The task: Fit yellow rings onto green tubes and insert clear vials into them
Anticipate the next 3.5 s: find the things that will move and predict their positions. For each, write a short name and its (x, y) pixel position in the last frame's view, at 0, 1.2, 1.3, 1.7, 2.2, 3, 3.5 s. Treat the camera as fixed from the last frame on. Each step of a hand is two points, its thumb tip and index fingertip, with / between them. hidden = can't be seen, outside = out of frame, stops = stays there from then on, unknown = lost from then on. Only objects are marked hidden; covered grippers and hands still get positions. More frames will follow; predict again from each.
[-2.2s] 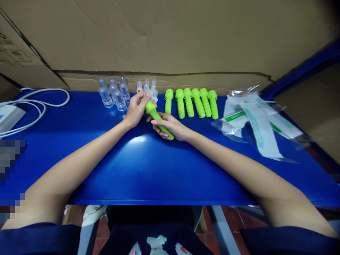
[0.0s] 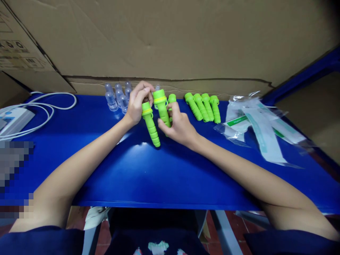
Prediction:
green plastic tube: (151, 125) (159, 119) (161, 115) (168, 110) (171, 114) (196, 112) (195, 99)
green plastic tube: (162, 108) (185, 107) stops
left hand: (148, 84)/(153, 93) (152, 86)/(157, 104) (158, 90)/(161, 101) (171, 107)/(169, 100) (170, 105)/(167, 106) (159, 100)/(161, 113) (168, 121)/(171, 117)
right hand: (158, 120)/(164, 113) (157, 124)/(160, 122) (161, 119)/(164, 118) (167, 115)/(168, 115) (165, 116)/(164, 115) (165, 110)/(166, 115) (173, 103)/(179, 93)

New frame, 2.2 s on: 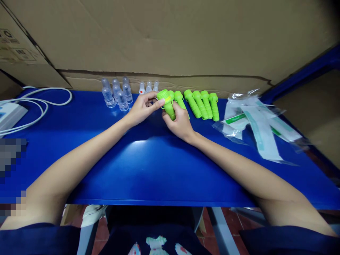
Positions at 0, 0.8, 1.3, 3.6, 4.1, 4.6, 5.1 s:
green plastic tube: (168, 106) (196, 103) (194, 94) (182, 100) stops
green plastic tube: (171, 95) (171, 95) (171, 95) (165, 104) (162, 110) (162, 113) (161, 115)
small yellow ring: hidden hidden hidden hidden (219, 85) (165, 107) (172, 105)
left hand: (168, 101)/(165, 102) (157, 96)/(160, 109) (166, 118)/(169, 114) (165, 117)/(166, 115) (165, 117)/(163, 117) (164, 118)/(163, 112) (162, 119)/(164, 113)
right hand: (163, 113)/(163, 112) (163, 106)/(164, 112) (171, 100)/(178, 89) (216, 102)/(213, 103) (217, 89)/(217, 90) (164, 110)/(165, 111) (170, 107)/(173, 109)

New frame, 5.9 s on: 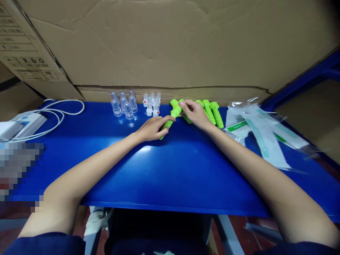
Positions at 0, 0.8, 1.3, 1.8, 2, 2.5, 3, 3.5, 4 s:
green plastic tube: (169, 123) (163, 131) stops
small yellow ring: (180, 103) (168, 113) (168, 113) (168, 113) (165, 112) (166, 111) (168, 112) stops
left hand: (166, 129)/(173, 122) (170, 123)/(166, 114) (170, 124)/(165, 115) (169, 123)/(164, 114) (167, 122)/(163, 113) (168, 121)/(163, 112) (171, 121)/(165, 113) (172, 122)/(164, 113) (171, 122)/(168, 113)
right hand: (178, 103)/(178, 110) (166, 114)/(166, 114) (166, 117)/(168, 115) (164, 115)/(167, 113) (163, 113)/(166, 113) (165, 111)/(168, 113) (167, 109)/(171, 113) (167, 112)/(172, 113) (167, 113)/(172, 114)

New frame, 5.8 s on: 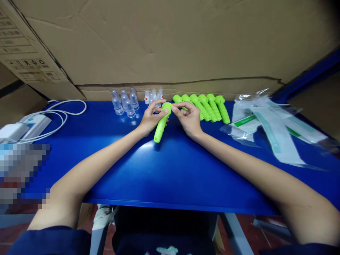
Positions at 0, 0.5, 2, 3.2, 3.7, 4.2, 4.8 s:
right hand: (170, 106)/(172, 107) (165, 111)/(167, 102) (159, 126)/(169, 99) (159, 128)/(167, 103) stops

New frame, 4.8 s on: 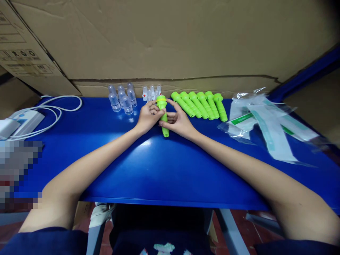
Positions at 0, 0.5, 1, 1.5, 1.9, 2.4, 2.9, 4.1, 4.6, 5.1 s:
green plastic tube: (164, 116) (163, 114) (165, 113) (164, 113) (165, 112) (165, 112) (165, 112) (166, 115) (169, 121) (170, 117)
small yellow ring: (161, 100) (161, 99) (164, 98) (164, 99) (164, 97) (164, 98) (165, 97) (166, 101) (168, 106) (167, 103)
left hand: (166, 112)/(161, 103) (165, 110)/(160, 100) (169, 108)/(166, 99) (169, 108)/(161, 104) (169, 108)/(158, 100) (168, 109)/(161, 98) (169, 109)/(160, 99) (171, 111)/(164, 101) (174, 117)/(165, 105) (166, 104)/(162, 104)
right hand: (158, 126)/(162, 100) (158, 125)/(165, 97) (158, 122)/(166, 94) (158, 122)/(165, 100) (159, 121)/(167, 98) (158, 121)/(167, 93) (158, 121)/(167, 95) (158, 121)/(167, 102) (165, 125)/(171, 107) (163, 121)/(173, 106)

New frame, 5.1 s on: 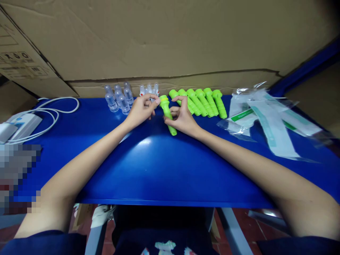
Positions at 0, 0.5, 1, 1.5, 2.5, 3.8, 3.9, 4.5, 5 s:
green plastic tube: (168, 115) (170, 118) (170, 117) (167, 109) (165, 111) (169, 107) (169, 107) (169, 109) (166, 111)
left hand: (163, 103)/(159, 103) (158, 109)/(157, 109) (158, 111)/(156, 110) (159, 107)/(154, 106) (152, 104)/(153, 108) (162, 102)/(162, 98) (163, 102)/(162, 99) (163, 105)/(162, 100) (161, 105)/(159, 106)
right hand: (161, 121)/(171, 104) (164, 124)/(167, 108) (161, 120)/(165, 109) (165, 115)/(163, 102) (164, 119)/(160, 102) (164, 114)/(164, 100) (164, 115)/(164, 100) (164, 117)/(166, 103) (164, 118)/(164, 104)

